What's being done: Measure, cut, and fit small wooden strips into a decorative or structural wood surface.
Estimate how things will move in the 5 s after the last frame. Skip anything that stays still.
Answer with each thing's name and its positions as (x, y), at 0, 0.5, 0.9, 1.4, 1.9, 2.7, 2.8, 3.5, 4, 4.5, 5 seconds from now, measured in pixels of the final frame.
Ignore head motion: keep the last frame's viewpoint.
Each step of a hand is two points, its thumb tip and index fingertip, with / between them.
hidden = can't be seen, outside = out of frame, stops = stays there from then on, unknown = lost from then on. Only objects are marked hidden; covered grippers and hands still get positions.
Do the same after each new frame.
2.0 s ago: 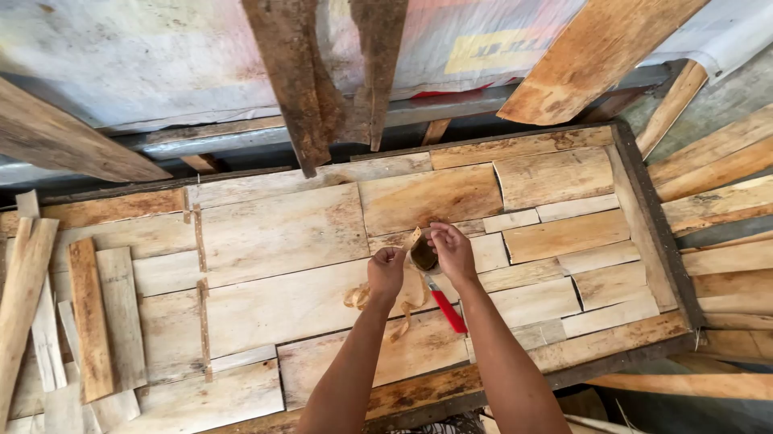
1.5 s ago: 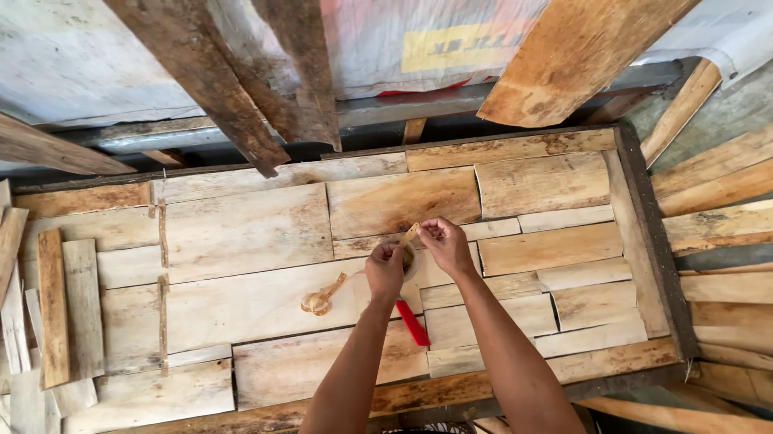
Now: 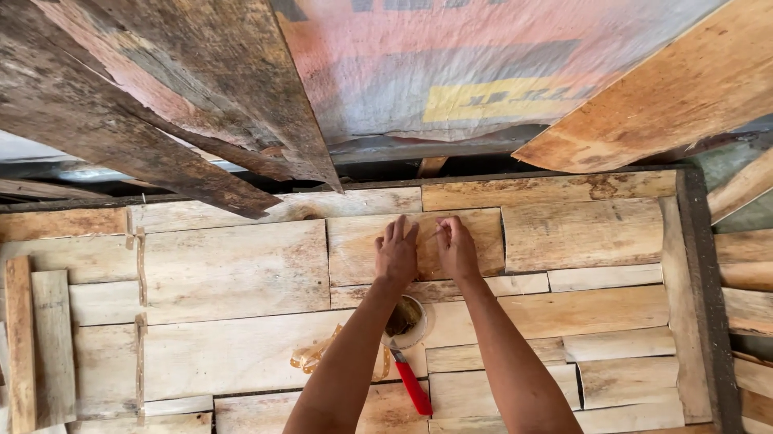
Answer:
short piece of brown paper tape: (432, 229) (426, 225) (426, 226) (426, 228) (426, 226) (431, 227) (433, 226) (445, 216) (434, 259) (434, 257) (431, 253)
left hand: (411, 250)/(414, 223) (408, 245)/(400, 215) (410, 245)/(400, 213) (409, 243)/(400, 214) (407, 241)/(401, 213) (410, 248)/(405, 215) (413, 250)/(406, 214) (408, 248)/(410, 212) (387, 261)/(381, 234) (403, 233)/(401, 210) (411, 225)/(409, 216)
right hand: (437, 227)/(442, 226) (433, 223)/(437, 218) (432, 223)/(437, 221) (433, 225)/(437, 224) (435, 223)/(439, 222) (440, 226)/(442, 223) (443, 222)/(444, 224) (456, 216)/(458, 216) (443, 259)/(445, 257) (443, 257)/(444, 248) (439, 252)/(440, 248)

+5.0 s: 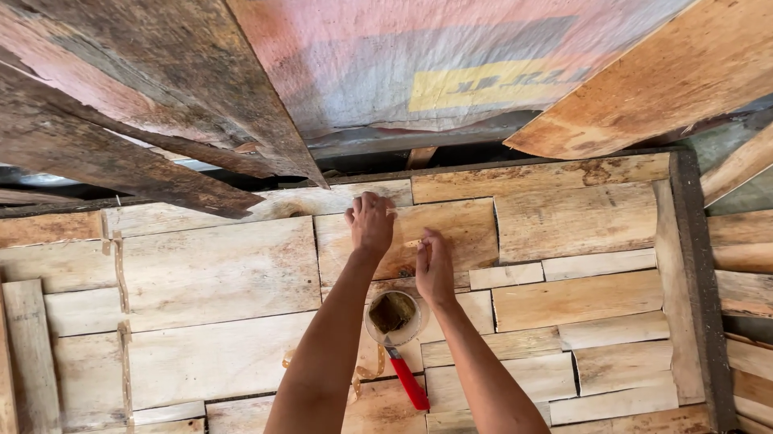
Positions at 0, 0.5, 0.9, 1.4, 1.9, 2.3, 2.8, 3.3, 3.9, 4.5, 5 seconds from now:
red utility knife: (406, 377) (406, 377) (406, 377) (406, 377) (406, 377) (406, 377) (400, 357) (439, 314) (400, 222) (397, 225) (409, 232)
short piece of brown paper tape: (414, 244) (412, 241) (410, 240) (411, 243) (428, 248) (443, 308) (442, 319) (490, 279) (443, 178) (431, 184) (448, 200)
left hand: (393, 216)/(391, 207) (393, 215)/(391, 206) (392, 214)/(389, 207) (397, 220)/(389, 203) (366, 266)/(361, 255) (341, 323)/(341, 312) (339, 332)/(338, 321) (347, 276)/(347, 265) (369, 240)/(368, 221) (375, 247)/(372, 211) (380, 242)/(374, 208)
right hand: (422, 243)/(423, 239) (420, 240)/(421, 233) (419, 237)/(420, 233) (420, 241)/(420, 235) (432, 251)/(436, 249) (388, 357)/(436, 320) (397, 370)/(438, 333) (435, 322)/(480, 293) (398, 232)/(437, 190) (394, 233)/(432, 192) (405, 240)/(446, 209)

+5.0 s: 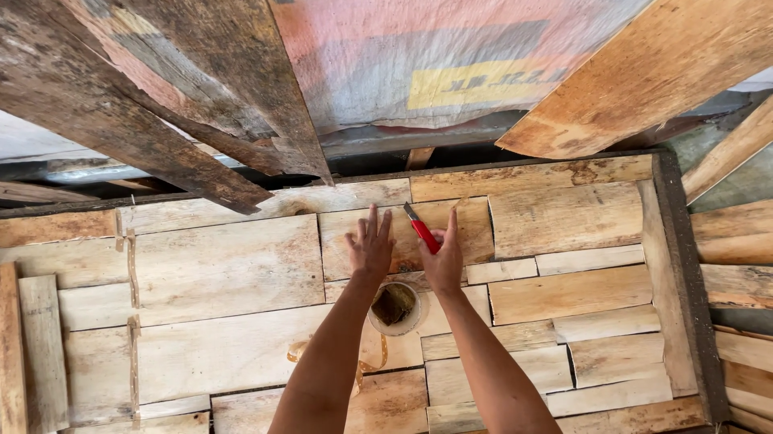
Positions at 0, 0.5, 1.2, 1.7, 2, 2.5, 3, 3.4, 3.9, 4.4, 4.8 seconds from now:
red utility knife: (423, 230) (418, 254) (424, 259) stops
short piece of brown paper tape: (459, 200) (449, 226) (420, 201) (410, 196) (412, 196) stops
right hand: (419, 238)/(457, 209) (413, 261)/(448, 232) (422, 195)/(426, 192) (410, 187)/(414, 186) (410, 183)/(415, 183) (413, 181)/(417, 181) (413, 181)/(419, 181) (410, 182)/(419, 182) (413, 178)/(424, 179) (426, 184)/(424, 177) (428, 189)/(438, 180)

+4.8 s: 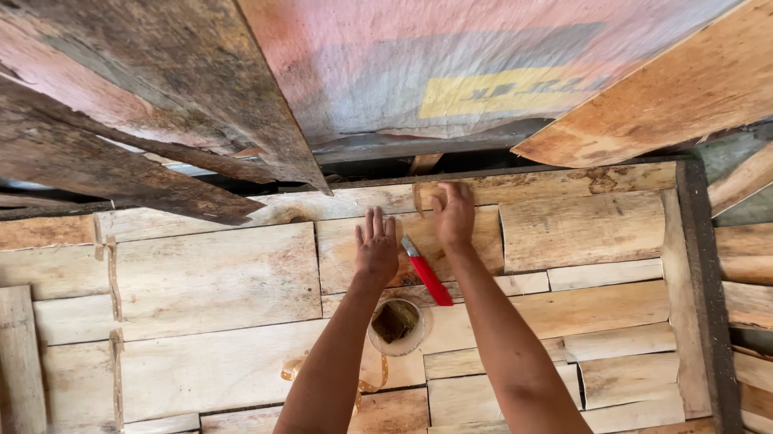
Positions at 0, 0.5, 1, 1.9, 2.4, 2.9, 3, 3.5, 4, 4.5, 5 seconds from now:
right hand: (430, 196)/(440, 186) (416, 189)/(434, 192) (410, 194)/(437, 191) (406, 217)/(435, 191) (415, 218)/(439, 188) (418, 213)/(439, 179) (416, 211)/(439, 181) (412, 189)/(432, 195) (433, 201)/(416, 185) (447, 219)/(416, 191) (456, 235)/(414, 210)

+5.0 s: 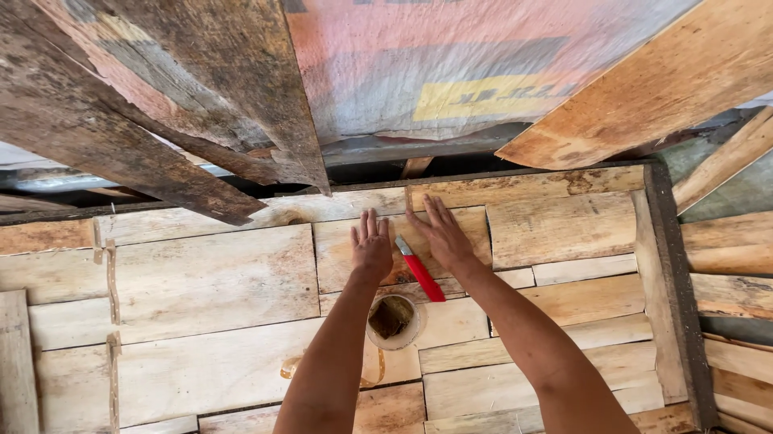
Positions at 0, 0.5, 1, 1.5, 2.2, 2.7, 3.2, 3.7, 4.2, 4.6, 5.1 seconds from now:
clear plastic cup with sponge: (391, 319) (391, 319) (391, 319) (391, 319) (375, 323) (390, 345) stops
long curled brown paper tape: (290, 369) (290, 369) (290, 369) (290, 369) (324, 351) (285, 377) (249, 433) (290, 363) (296, 357) (235, 401) outside
left hand: (378, 250)/(383, 215) (375, 250)/(381, 216) (381, 247)/(382, 216) (355, 231)/(354, 209) (289, 371)/(274, 364) (226, 396)/(228, 388) (208, 391)/(214, 378) (240, 400)/(227, 398) (251, 383)/(251, 383) (297, 394)/(296, 371) (308, 401)/(309, 399)
right hand: (446, 235)/(405, 211) (446, 239)/(404, 214) (438, 237)/(410, 211) (429, 228)/(413, 201) (396, 324)/(413, 310) (386, 354)/(401, 340) outside/(267, 384) (270, 411)/(276, 396) (323, 378)/(328, 371) (339, 369)/(340, 362) (320, 381)/(327, 369)

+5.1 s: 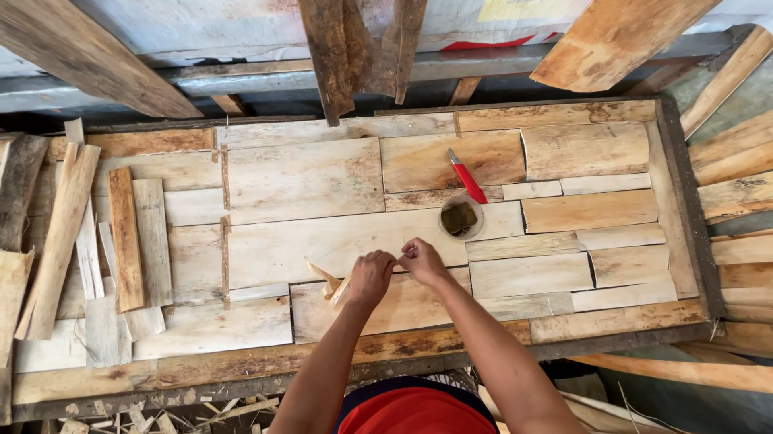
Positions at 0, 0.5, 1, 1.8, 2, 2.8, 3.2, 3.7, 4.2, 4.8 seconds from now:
short piece of brown paper tape: (399, 259) (400, 259) (421, 239) (442, 204) (444, 206) (447, 207) (445, 212) (433, 243) (413, 268) (407, 266)
left hand: (394, 263)/(394, 263) (348, 268)/(346, 226) (410, 256)/(420, 261) (440, 224)/(429, 237) (439, 224)/(427, 237) (439, 226)/(427, 237) (440, 232)/(428, 247) (419, 259)/(411, 279) (405, 282)/(397, 303) (400, 284)/(397, 303)
right hand: (398, 259)/(402, 251) (398, 258)/(401, 241) (434, 230)/(440, 215) (446, 220)/(473, 210) (446, 223)/(473, 214) (438, 228)/(481, 207) (442, 227)/(481, 208) (446, 224)/(475, 213) (456, 219)/(480, 219) (408, 261)/(412, 245)

